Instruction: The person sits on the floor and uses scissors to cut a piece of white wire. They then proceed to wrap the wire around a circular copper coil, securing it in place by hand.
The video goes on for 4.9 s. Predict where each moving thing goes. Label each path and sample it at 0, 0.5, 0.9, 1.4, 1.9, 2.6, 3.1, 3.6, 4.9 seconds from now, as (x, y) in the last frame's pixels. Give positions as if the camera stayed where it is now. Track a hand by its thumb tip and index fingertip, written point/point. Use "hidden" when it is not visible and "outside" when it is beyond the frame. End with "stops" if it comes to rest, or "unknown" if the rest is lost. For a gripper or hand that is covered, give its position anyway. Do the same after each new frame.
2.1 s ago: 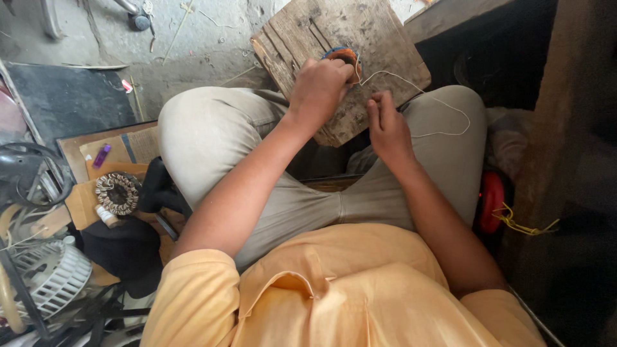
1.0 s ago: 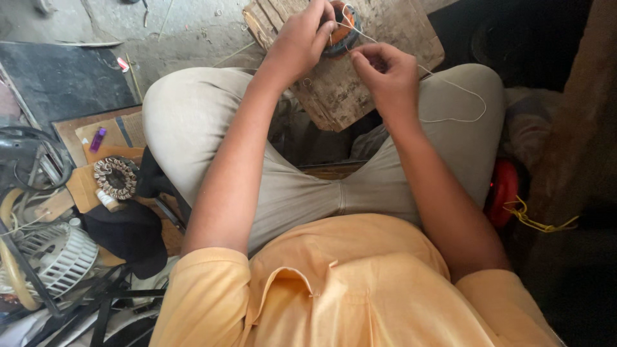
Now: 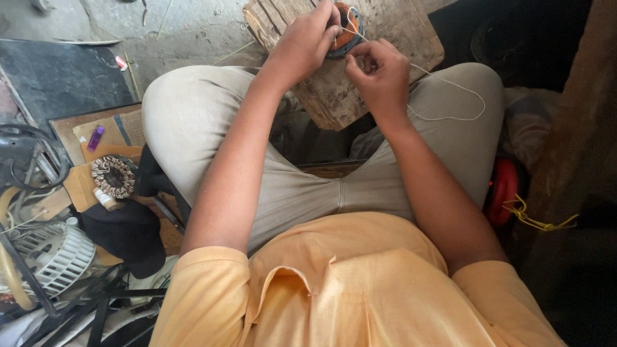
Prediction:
left hand: (337, 26)/(331, 21) (338, 28)/(332, 21) (337, 27)/(331, 23) (332, 17)/(328, 14) (339, 27)/(335, 20) (341, 29)/(336, 25) (343, 43)/(339, 30) (347, 46)/(339, 27) (337, 44)/(344, 33)
right hand: (349, 58)/(354, 56) (349, 61)/(354, 55) (348, 60)/(354, 55) (350, 57)/(355, 53) (351, 61)/(356, 57) (350, 60)/(359, 61) (345, 66)/(354, 68) (343, 66)/(353, 65) (345, 71)/(358, 66)

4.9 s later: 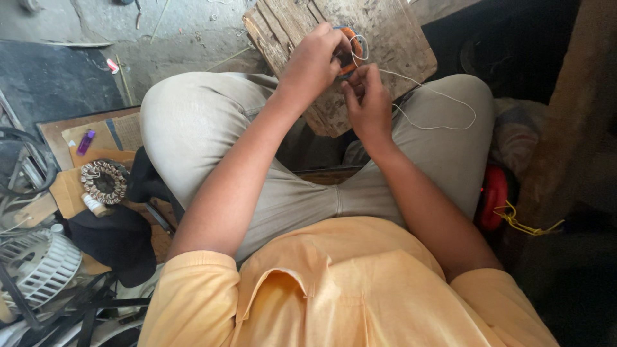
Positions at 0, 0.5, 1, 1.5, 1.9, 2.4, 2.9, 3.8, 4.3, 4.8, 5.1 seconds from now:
white wire string: (434, 92) (433, 94) (435, 95) (440, 94) (441, 97) (440, 95) (442, 97) (427, 102) (428, 102) (401, 101) (400, 101)
left hand: (336, 58)/(343, 48) (335, 60)/(340, 51) (344, 60)/(345, 53) (335, 48)/(338, 42) (334, 49)/(334, 42) (332, 54)/(332, 50) (319, 34)/(320, 29) (334, 54)/(330, 36) (336, 54)/(331, 49) (336, 49)/(336, 42) (331, 38)/(334, 23)
right hand: (343, 83)/(355, 79) (340, 82)/(354, 76) (348, 68)/(351, 60) (350, 52)/(349, 49) (346, 34)/(340, 33) (349, 42)/(346, 40) (345, 46)/(344, 42) (342, 46)/(343, 36) (344, 64)/(352, 60) (341, 86)/(348, 90) (343, 83)/(350, 90)

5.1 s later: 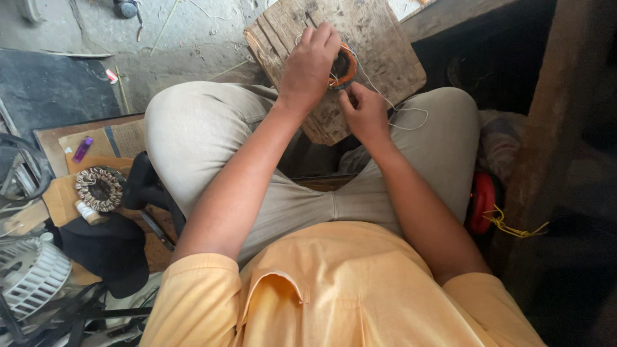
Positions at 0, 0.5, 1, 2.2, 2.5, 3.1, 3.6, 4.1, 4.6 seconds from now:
white wire string: (395, 110) (354, 98) (229, 160) (307, 135) (307, 136) (304, 133) (320, 120) (322, 141) (326, 142)
left hand: (330, 51)/(333, 37) (353, 48)/(345, 47) (150, 201)/(139, 162) (318, 31)/(314, 26) (320, 42)/(310, 54) (333, 19)/(331, 20) (361, 62)/(370, 52) (342, 81)/(363, 62) (341, 85)/(352, 56)
right hand: (341, 93)/(347, 100) (336, 98)/(353, 73) (343, 92)/(353, 93) (345, 95)/(349, 88) (341, 90)/(336, 101) (340, 86)/(337, 98) (370, 89)/(369, 104) (384, 114)/(373, 123) (376, 106)/(390, 128)

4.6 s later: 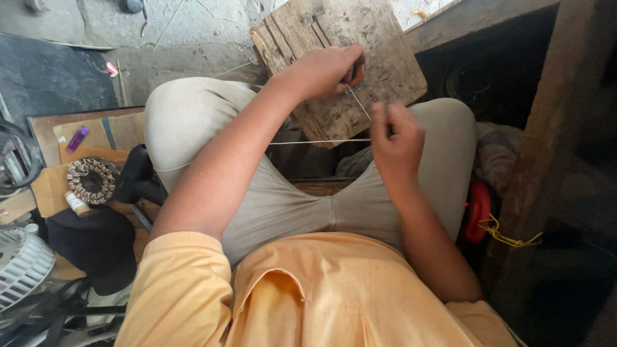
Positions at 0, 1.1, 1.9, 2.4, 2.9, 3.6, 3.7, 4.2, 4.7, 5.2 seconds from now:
white wire string: (326, 142) (313, 143) (311, 139) (303, 118) (314, 105) (350, 133) (351, 131) (379, 118) (364, 103) (393, 103)
left hand: (342, 88)/(354, 60) (342, 93)/(353, 76) (348, 86)/(348, 70) (344, 87)/(343, 81) (350, 76)/(343, 65) (351, 61)/(341, 58) (353, 63)/(344, 60) (356, 72)/(345, 67) (356, 72)/(349, 70) (356, 74)/(354, 68)
right hand: (376, 108)/(388, 131) (356, 99)/(363, 103) (370, 87)/(365, 98) (370, 29)/(370, 50) (380, 13)/(376, 34) (431, 76)/(426, 91) (433, 72)/(428, 81) (440, 59)/(459, 43) (403, 67)/(415, 56) (266, 158)/(269, 148)

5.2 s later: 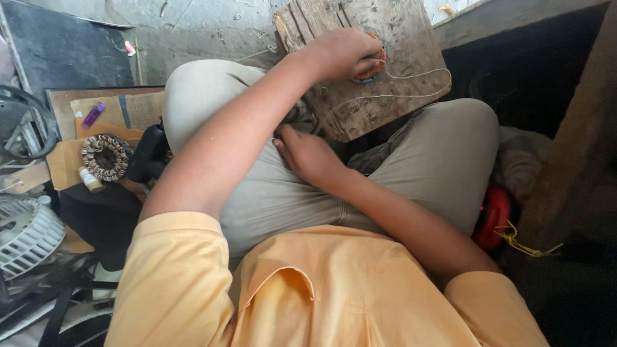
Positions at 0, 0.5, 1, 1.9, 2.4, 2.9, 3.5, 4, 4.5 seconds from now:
circular copper coil (stator): (366, 59) (367, 58) (366, 61) (367, 64) (367, 65) (360, 51) (357, 46) (356, 49) (361, 61)
white wire string: (410, 95) (409, 94) (442, 69) (439, 88) (446, 82) (437, 83) (452, 117) (439, 107) (430, 87)
left hand: (373, 65)/(372, 59) (372, 65)/(370, 58) (371, 66)/(369, 62) (369, 61)/(373, 56) (368, 60)/(374, 56) (362, 34)/(367, 37) (357, 23)/(363, 23) (359, 27)/(365, 27) (362, 54)/(368, 51)
right hand: (275, 144)/(279, 134) (389, 134)/(381, 127) (441, 94)/(444, 88) (421, 116)/(424, 101) (360, 106)/(364, 102) (376, 90)/(379, 91) (377, 60)/(381, 59) (369, 64)/(374, 61) (364, 82)/(373, 83)

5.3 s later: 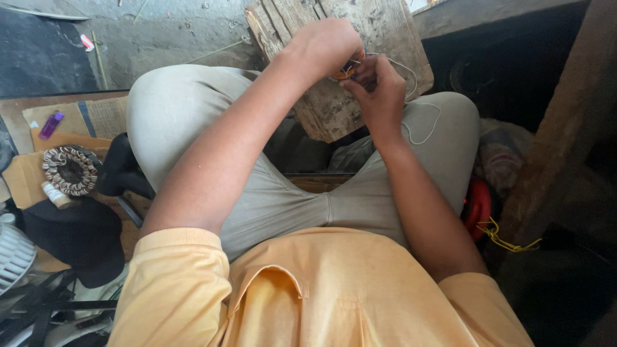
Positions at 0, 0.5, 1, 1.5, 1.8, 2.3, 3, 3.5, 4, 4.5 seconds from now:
white wire string: (415, 83) (416, 82) (417, 84) (411, 87) (365, 93) (319, 102) (358, 74) (367, 107) (344, 106) (356, 71)
left hand: (341, 62)/(349, 59) (346, 54)/(343, 52) (342, 46)/(345, 41) (335, 39)/(342, 43) (335, 40)/(343, 43) (340, 40)/(347, 39) (352, 44)/(350, 46) (348, 49)/(341, 55) (351, 52)/(351, 52) (348, 55)/(350, 56)
right hand: (343, 82)/(360, 70) (351, 78)/(356, 59) (341, 67)/(347, 62) (361, 61)/(357, 63) (429, 82)/(419, 83) (345, 201)/(335, 187) (367, 85)/(362, 95) (379, 168)/(389, 176) (354, 93)/(368, 90) (369, 75)/(356, 79)

